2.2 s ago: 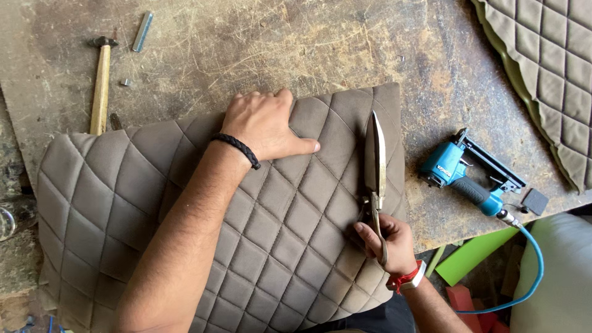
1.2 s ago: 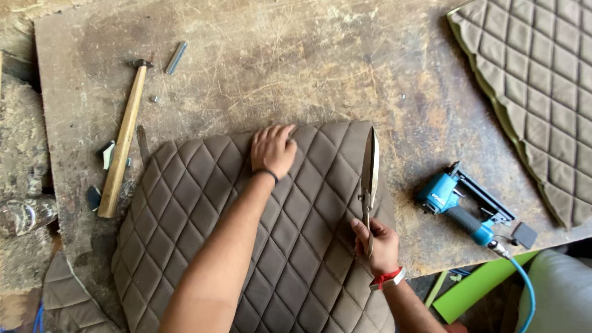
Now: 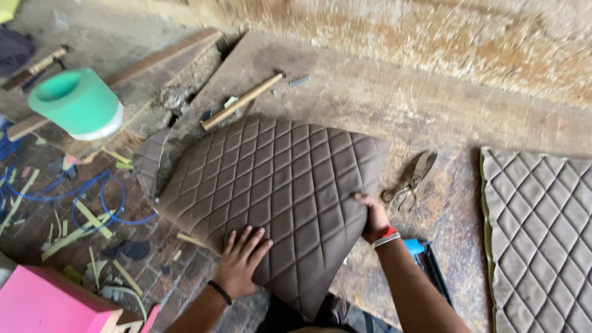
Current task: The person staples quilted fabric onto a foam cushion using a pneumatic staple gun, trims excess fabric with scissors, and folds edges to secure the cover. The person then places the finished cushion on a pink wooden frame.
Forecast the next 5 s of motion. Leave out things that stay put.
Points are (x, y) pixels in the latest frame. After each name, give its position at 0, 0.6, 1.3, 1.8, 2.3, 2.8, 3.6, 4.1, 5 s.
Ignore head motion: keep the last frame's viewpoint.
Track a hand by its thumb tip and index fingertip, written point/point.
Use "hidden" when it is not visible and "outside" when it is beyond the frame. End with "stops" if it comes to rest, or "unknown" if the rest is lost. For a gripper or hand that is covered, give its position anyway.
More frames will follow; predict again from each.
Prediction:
brown quilted cushion panel with board backing: (273, 203) (273, 127) (311, 120) (337, 132) (341, 146) (317, 152) (334, 137) (333, 139) (312, 152)
blue pneumatic staple gun: (426, 261) (426, 261) (426, 261) (426, 261) (422, 264) (418, 268) (567, 125) (521, 134) (511, 149)
left hand: (261, 278)/(272, 239) (189, 171)/(205, 155) (401, 1)/(423, 47) outside/(509, 24) (472, 71)/(510, 9) (458, 74)/outside (442, 77)/outside (454, 84)/(453, 16) (394, 94)/(450, 8)
right hand: (358, 195)/(349, 191) outside outside/(416, 15) (489, 64)/(450, 70) (450, 95)/(415, 118) (400, 268)/(422, 251) (527, 127)/(540, 108) (482, 148)/(493, 123) (477, 160)/(487, 140)

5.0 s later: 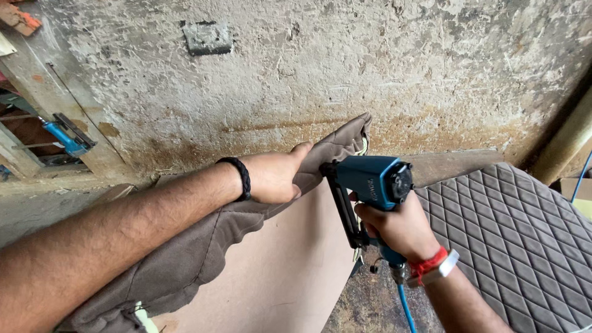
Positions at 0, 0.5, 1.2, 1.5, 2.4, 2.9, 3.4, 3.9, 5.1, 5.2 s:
brown quilted cushion panel with board backing: (254, 254) (245, 262) (241, 261) (240, 258) (252, 255) (237, 253) (226, 282) (228, 282) (249, 282) (249, 282)
blue pneumatic staple gun: (370, 199) (337, 218) (287, 247) (290, 217) (216, 279) (341, 259) (397, 301) (394, 304) (399, 312) (394, 314)
left hand: (293, 192)/(302, 137) (280, 223)/(286, 139) (238, 207)/(247, 156) (242, 201)/(245, 159) (246, 175)/(249, 173) (197, 189)/(186, 174) (193, 264)/(183, 248) outside outside/(367, 318) (359, 314)/(357, 307)
right hand: (360, 212)/(358, 198) (331, 235)/(326, 213) (289, 274)/(288, 254) (298, 238)/(301, 213) (249, 301)/(252, 285) (341, 264)/(343, 256) (389, 315)/(398, 283) (386, 310)/(392, 299) (406, 318)/outside (396, 315)/(397, 327)

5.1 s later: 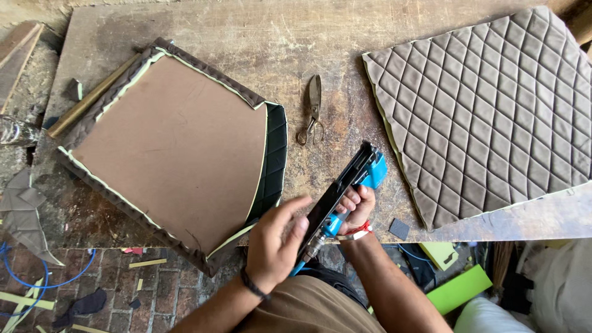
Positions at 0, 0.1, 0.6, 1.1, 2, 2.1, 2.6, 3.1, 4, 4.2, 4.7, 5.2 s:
brown quilted cushion panel with board backing: (176, 153) (176, 153) (176, 153) (191, 157) (164, 153) (150, 144) (108, 41) (74, 58) (96, 48) (94, 42) (76, 37) (113, 22)
blue pneumatic staple gun: (347, 190) (338, 192) (313, 182) (352, 179) (329, 180) stops
left hand: (305, 214)/(308, 196) (299, 192)/(301, 183) (290, 174)/(310, 194) (200, 248)/(203, 245) (171, 228)/(175, 233) (139, 220)/(147, 224) outside outside (115, 157)/(49, 121) (114, 159)/(62, 124) (57, 151)/outside (67, 146)/(56, 106)
right hand: (360, 188)/(358, 203) (351, 185)/(349, 196) (329, 177)/(314, 175) (349, 190)/(356, 163) (263, 177)/(243, 152) (246, 161)/(224, 142) outside (64, 90)/(125, 128) (48, 176)/(49, 152) (37, 161)/(84, 170) (66, 123)/(77, 133) (96, 129)/(103, 148)

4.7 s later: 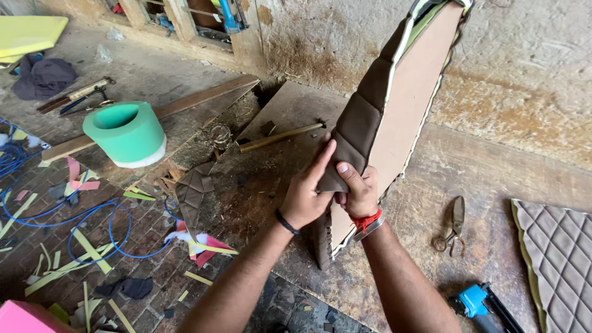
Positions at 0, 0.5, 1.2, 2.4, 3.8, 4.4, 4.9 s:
brown quilted cushion panel with board backing: (393, 125) (399, 121) (398, 132) (396, 139) (389, 141) (315, 169) (320, 215)
blue pneumatic staple gun: (483, 305) (483, 305) (486, 310) (424, 239) (451, 252) (459, 265) (441, 272)
left hand: (336, 181)/(332, 140) (348, 182)/(335, 151) (352, 186)/(332, 154) (339, 200)/(333, 149) (338, 192)/(330, 147) (271, 213)/(267, 209) (326, 259)/(320, 241)
right hand: (345, 165)/(336, 172) (355, 176)/(339, 188) (465, 305)/(491, 297) (385, 233)/(387, 208) (417, 243)/(407, 231) (459, 259)/(437, 246) (437, 263)/(419, 252)

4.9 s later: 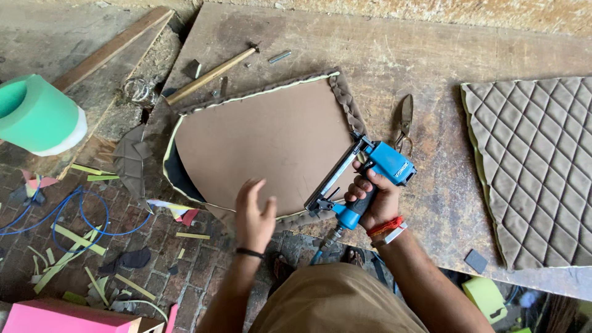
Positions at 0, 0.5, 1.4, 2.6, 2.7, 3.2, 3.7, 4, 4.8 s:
brown quilted cushion panel with board backing: (264, 148) (264, 148) (264, 148) (264, 148) (264, 148) (272, 154) (251, 106) (273, 91) (275, 64)
blue pneumatic staple gun: (365, 180) (445, 221) (505, 243) (365, 195) (350, 191) (315, 189) (366, 178) (379, 184) hidden
left hand: (272, 194)/(262, 179) (417, 227)/(416, 198) (468, 251)/(476, 238) (260, 191)/(263, 188) (228, 198)/(222, 193) (227, 200)/(227, 201) (196, 123)/(183, 125) (221, 115)/(201, 103) outside
right hand: (372, 171)/(357, 165) (450, 221)/(436, 209) (516, 246)/(502, 236) (353, 199)/(359, 196) (341, 202)/(347, 198) (316, 205)/(320, 196) (352, 185)/(358, 184) (367, 185)/(372, 179) outside

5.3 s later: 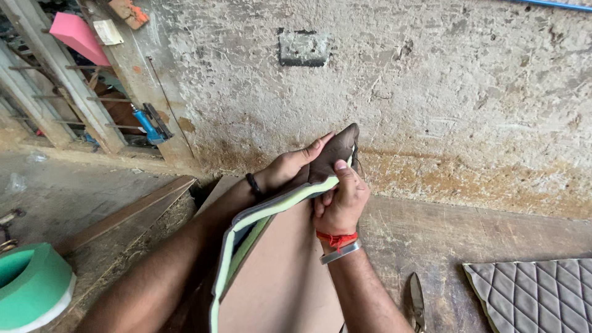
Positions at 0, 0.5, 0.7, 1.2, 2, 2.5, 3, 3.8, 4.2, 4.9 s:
brown quilted cushion panel with board backing: (278, 254) (271, 287) (267, 278) (273, 284) (277, 280) (292, 287) (280, 287) (279, 292) (285, 308) (286, 312)
blue pneumatic staple gun: hidden hidden hidden outside (400, 189) (387, 279) (410, 253) (372, 244) (340, 328) (385, 274)
left hand: (315, 146)/(336, 136) (331, 181)/(333, 138) (326, 179)/(331, 134) (343, 183)/(342, 133) (334, 194)/(339, 132) (297, 169)/(338, 167) (321, 216)/(314, 153) (314, 255)/(298, 166) (271, 270)/(280, 209) (293, 285)/(283, 207)
right hand: (343, 162)/(334, 181) (340, 230)/(331, 241) outside outside (395, 209)/(391, 197) (387, 301)/(382, 257) (410, 279)/(393, 242) (372, 266)/(367, 231) outside (379, 304)/(372, 268)

